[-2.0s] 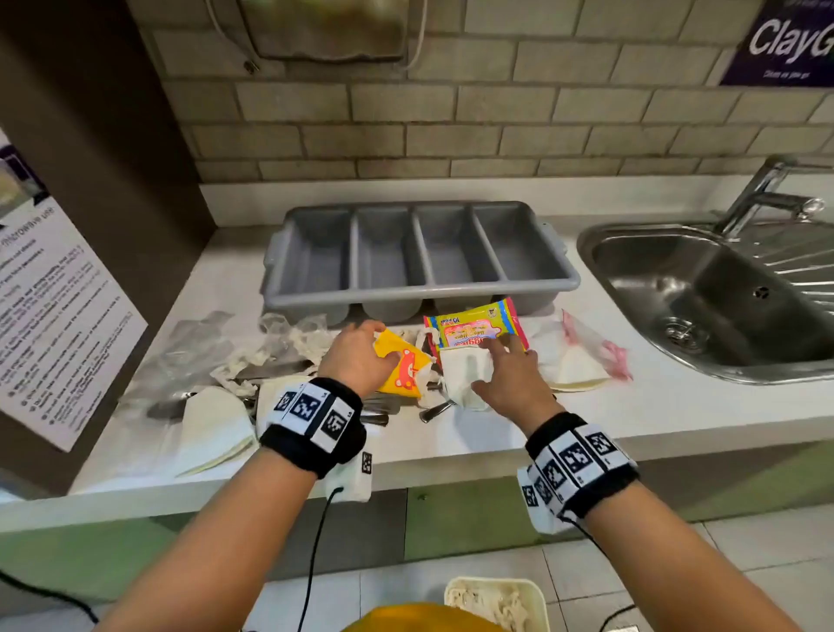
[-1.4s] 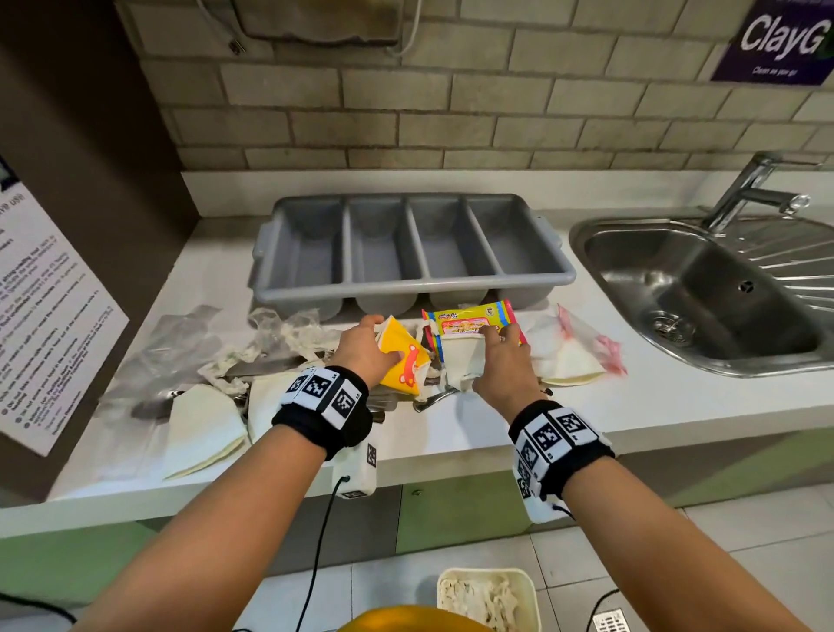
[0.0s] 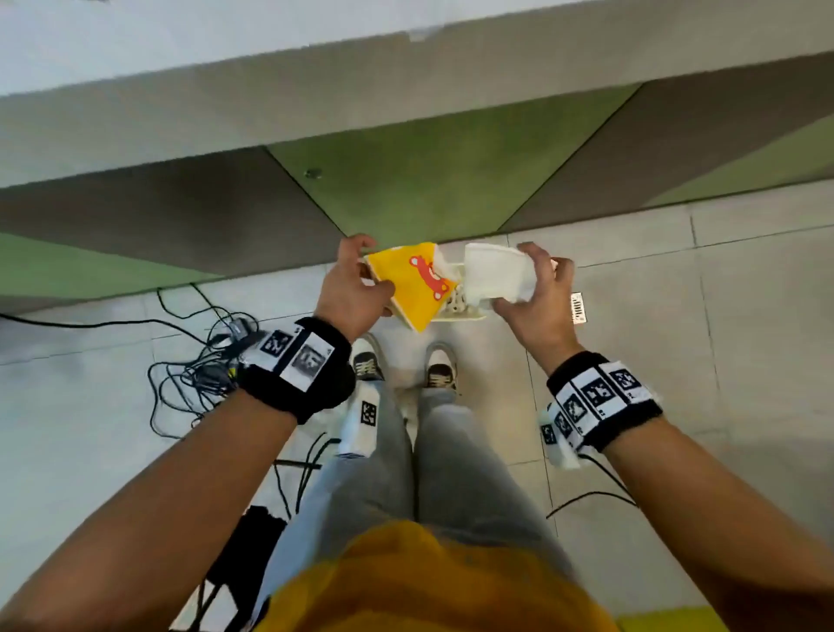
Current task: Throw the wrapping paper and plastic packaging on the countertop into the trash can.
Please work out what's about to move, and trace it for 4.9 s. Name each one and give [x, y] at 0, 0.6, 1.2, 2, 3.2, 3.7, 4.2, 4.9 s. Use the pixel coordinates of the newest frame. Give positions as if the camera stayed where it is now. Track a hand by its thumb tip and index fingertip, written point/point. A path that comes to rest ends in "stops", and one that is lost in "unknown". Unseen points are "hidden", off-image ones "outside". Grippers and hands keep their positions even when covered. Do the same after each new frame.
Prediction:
flattened yellow paper cup: [413, 281] [422, 303] [418, 295] stops
flattened white paper cup: [496, 274] [480, 312] [459, 287] stops
yellow snack packet: outside outside outside outside outside outside [489, 108] [448, 270]
clear and red plastic wrapper: outside outside outside outside outside hidden [721, 88] [486, 273]
left hand: [386, 286]/[376, 251] [420, 293]/[414, 290] [424, 302]/[421, 297] [455, 22]/outside outside outside [436, 153]/[441, 138] [428, 280]/[427, 271]
right hand: [496, 305]/[516, 252] [484, 308]/[505, 292] [478, 309]/[477, 302] outside outside unknown

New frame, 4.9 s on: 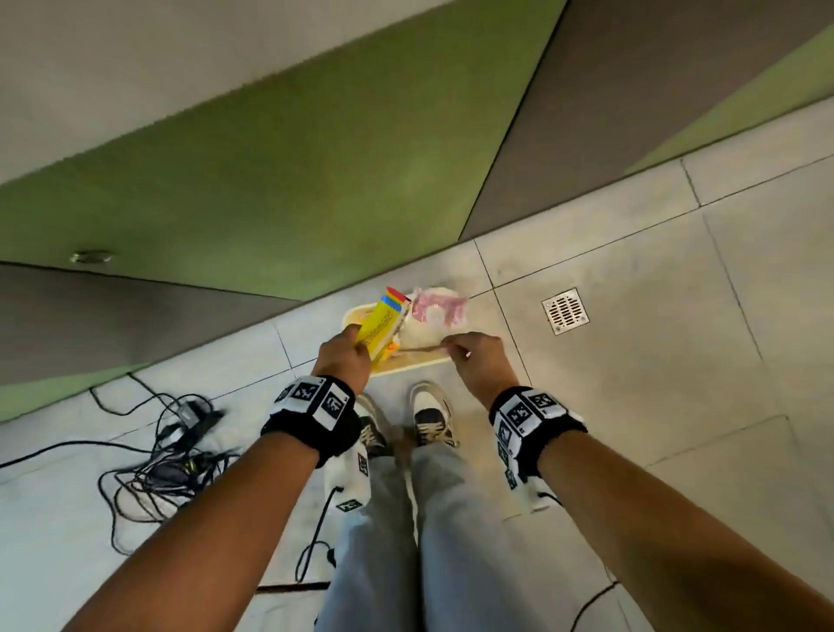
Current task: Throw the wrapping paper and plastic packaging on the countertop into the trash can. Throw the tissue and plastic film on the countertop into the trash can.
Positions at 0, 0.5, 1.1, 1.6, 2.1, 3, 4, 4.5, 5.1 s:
yellow snack packet: [382, 322] [401, 318] [423, 316] stops
clear and red plastic wrapper: [435, 314] [417, 333] [399, 344] stops
left hand: [356, 342]/[358, 327] [375, 328]/[379, 315] [390, 352]/[391, 337] [424, 347]/[437, 321] unknown
right hand: [449, 346]/[440, 343] [437, 333]/[430, 334] [441, 349]/[437, 336] [474, 333]/[462, 303] unknown

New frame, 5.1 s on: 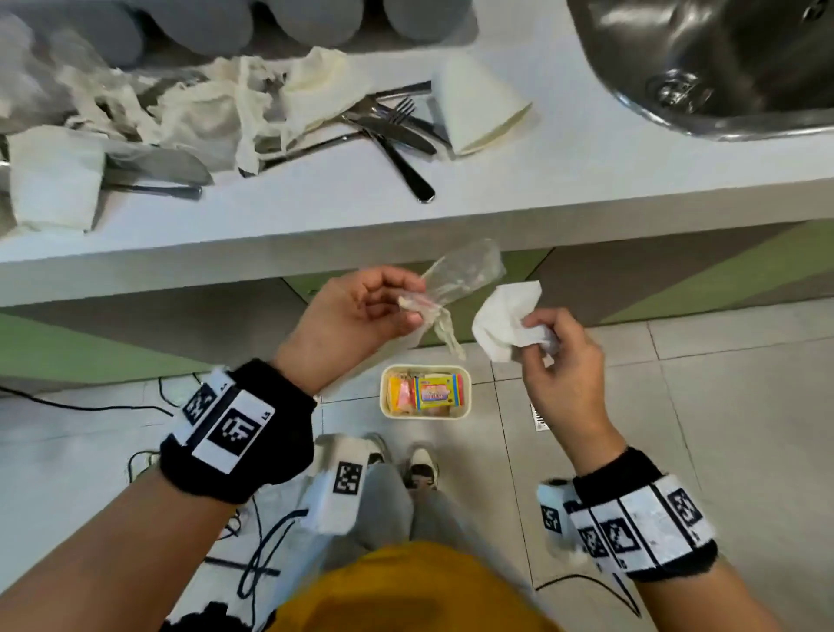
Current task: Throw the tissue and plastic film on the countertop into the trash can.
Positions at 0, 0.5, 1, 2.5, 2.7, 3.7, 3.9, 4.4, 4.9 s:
clear plastic film strip: [443, 287] [427, 358] [424, 386] hidden hidden hidden hidden hidden hidden
white tissue: [508, 321] [459, 383] [447, 391] [445, 399] stops
folded beige napkin: [321, 86] [321, 86] [321, 86] [321, 86] [321, 86] [331, 76] [334, 76] [340, 75] [334, 26]
flattened white paper cup: [476, 104] [476, 104] [476, 104] [476, 104] [476, 104] [465, 100] [462, 104] [469, 94] [479, 54]
left hand: [415, 322]/[422, 291] [415, 377]/[415, 368] [411, 395]/[419, 391] [447, 367]/[456, 362] [475, 343]/[485, 331] [326, 95]/[308, 42] [340, 116]/[315, 48] [341, 113]/[325, 43] [314, 44]/outside
right hand: [531, 344]/[520, 323] [480, 396]/[467, 385] [462, 401]/[452, 395] [481, 377]/[479, 365] [493, 335]/[489, 322] [480, 100]/[495, 55] [465, 118]/[497, 54] [460, 119]/[501, 68] [491, 79]/[527, 24]

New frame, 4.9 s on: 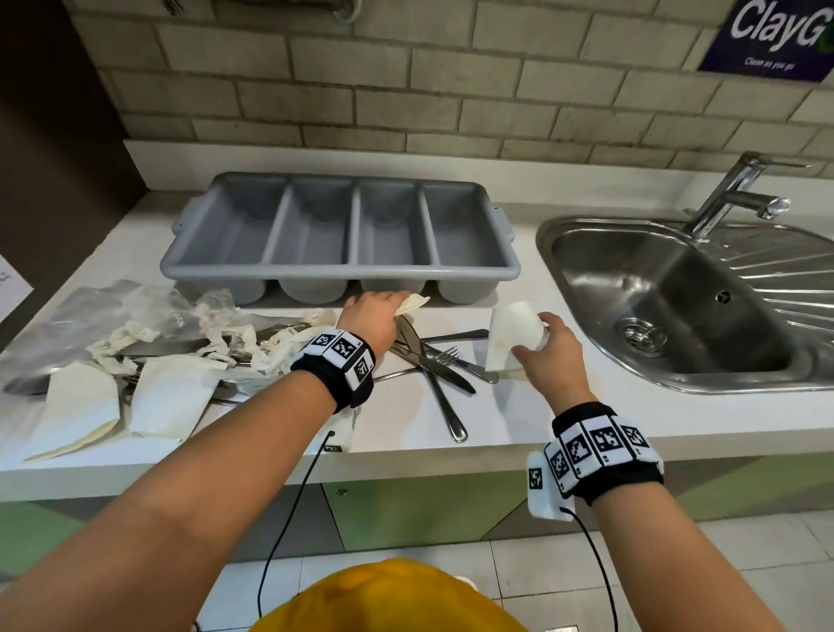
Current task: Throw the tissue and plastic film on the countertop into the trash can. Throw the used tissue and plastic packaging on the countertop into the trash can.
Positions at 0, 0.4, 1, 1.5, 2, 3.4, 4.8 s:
folded beige napkin: [410, 305] [422, 280] [457, 479] [425, 601] [423, 600] [408, 610] [408, 610]
flattened white paper cup: [513, 335] [532, 326] [548, 473] [496, 611] [456, 625] stops
crumpled cream tissue with plastic: [280, 348] [280, 348] [280, 348] [280, 348] [280, 348] [280, 348] [302, 342]
left hand: [394, 313]/[411, 286] [411, 293]/[408, 281] [446, 504]/[444, 480] [413, 606]/[413, 600] [411, 603]/[414, 601] [450, 506]/[462, 484] [282, 357]/[301, 326]
right hand: [520, 347]/[542, 314] [533, 343]/[561, 313] [546, 507]/[583, 467] outside/[515, 604] outside/[474, 616] [520, 531]/[511, 510] [323, 364]/[324, 352]

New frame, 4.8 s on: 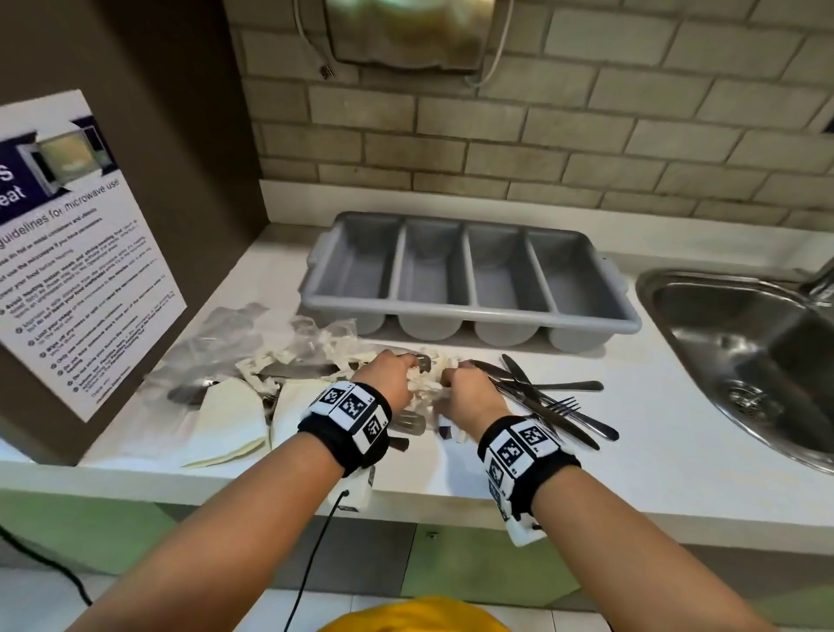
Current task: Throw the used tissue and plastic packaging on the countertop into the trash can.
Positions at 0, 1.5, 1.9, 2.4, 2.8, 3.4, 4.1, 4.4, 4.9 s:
crumpled cream tissue with plastic: [420, 378] [402, 328] [395, 314] [402, 293] [477, 314] [629, 578] outside outside outside
crumpled white tissue with plastic: [443, 378] [429, 363] [442, 341] [517, 324] [601, 358] [740, 618] outside outside outside
left hand: [404, 391]/[420, 361] [394, 316]/[398, 305] [386, 302]/[389, 291] [393, 281]/[395, 265] [461, 308]/[465, 283] [602, 577]/[618, 547] outside outside outside
right hand: [442, 403]/[439, 390] [440, 382]/[440, 374] [470, 354]/[455, 347] [546, 340]/[544, 333] [615, 380]/[622, 372] [717, 630]/[746, 620] outside outside outside

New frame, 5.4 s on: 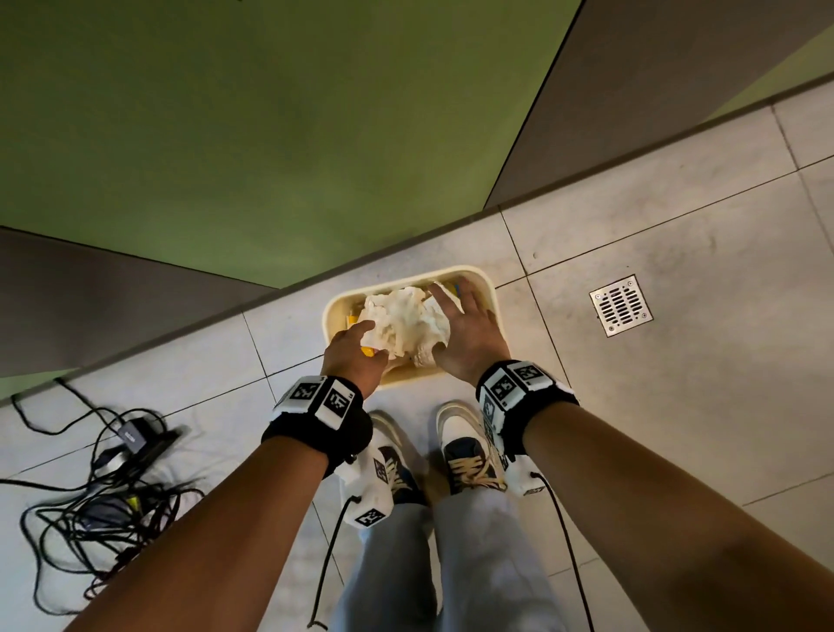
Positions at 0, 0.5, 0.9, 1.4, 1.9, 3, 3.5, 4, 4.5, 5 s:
left hand: [384, 348]/[373, 320] [358, 302]/[383, 279] unknown
right hand: [436, 348]/[434, 285] [563, 335]/[544, 289] unknown

